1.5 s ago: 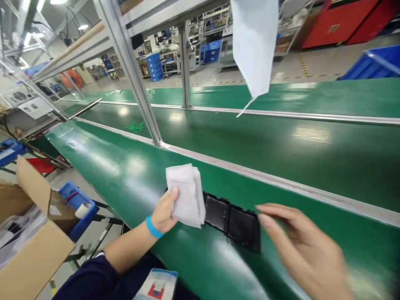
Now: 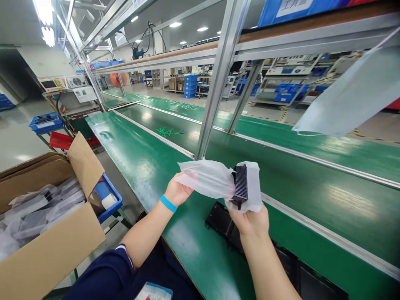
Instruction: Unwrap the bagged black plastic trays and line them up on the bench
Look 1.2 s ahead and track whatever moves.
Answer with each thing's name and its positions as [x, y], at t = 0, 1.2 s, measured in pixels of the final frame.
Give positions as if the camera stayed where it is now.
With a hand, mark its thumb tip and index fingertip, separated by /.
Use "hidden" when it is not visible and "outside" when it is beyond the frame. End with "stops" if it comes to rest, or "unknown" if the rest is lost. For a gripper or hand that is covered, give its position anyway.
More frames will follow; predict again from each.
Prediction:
black plastic trays: [241, 186] [207, 179]
white wrapping bag: [206, 178] [179, 163]
left hand: [183, 173]/[189, 171] [160, 153]/[164, 151]
right hand: [245, 187]/[242, 175] [211, 177]/[211, 168]

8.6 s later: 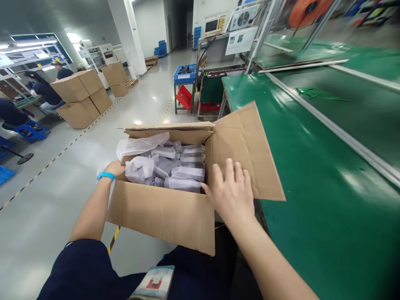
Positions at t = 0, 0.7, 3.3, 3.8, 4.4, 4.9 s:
white wrapping bag: [139, 147] [138, 138] [143, 185] [142, 181] [140, 187] [134, 181]
open cardboard box of bagged trays: [175, 179] [164, 171] [287, 143] stops
shallow blue plastic bin: [221, 189] [221, 189] [181, 177] [180, 173] [180, 178] [175, 173]
left hand: [128, 167]/[123, 168] [123, 160]/[118, 164] [135, 181]/[134, 180] [135, 178]/[133, 176] [133, 181]/[133, 180] [125, 174]/[125, 173]
right hand: [204, 184]/[214, 168] [221, 171]/[217, 171] [222, 192]/[232, 185] [221, 189]/[225, 182] [223, 195]/[228, 188] [215, 191]/[224, 182]

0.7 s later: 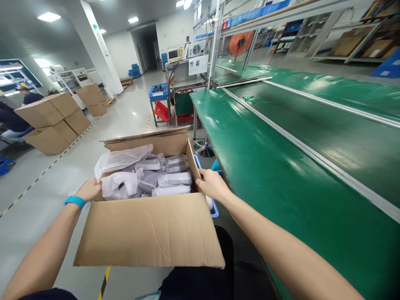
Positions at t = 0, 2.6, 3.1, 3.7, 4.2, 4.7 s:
white wrapping bag: [119, 160] [130, 208] [129, 204] [127, 211] [119, 206] [194, 259]
open cardboard box of bagged trays: [149, 190] [244, 148] stops
shallow blue plastic bin: [208, 193] [168, 191] [166, 188] [167, 193] [161, 189] [154, 194]
left hand: [104, 186]/[100, 191] [121, 205]/[120, 204] [120, 202]/[119, 200] [119, 206]/[119, 204] [109, 200]/[108, 198] [209, 246]/[211, 238]
right hand: [200, 180]/[197, 181] [208, 198]/[215, 190] [206, 196]/[209, 188] [209, 202]/[212, 193] [200, 200]/[206, 189] [198, 256]/[206, 219]

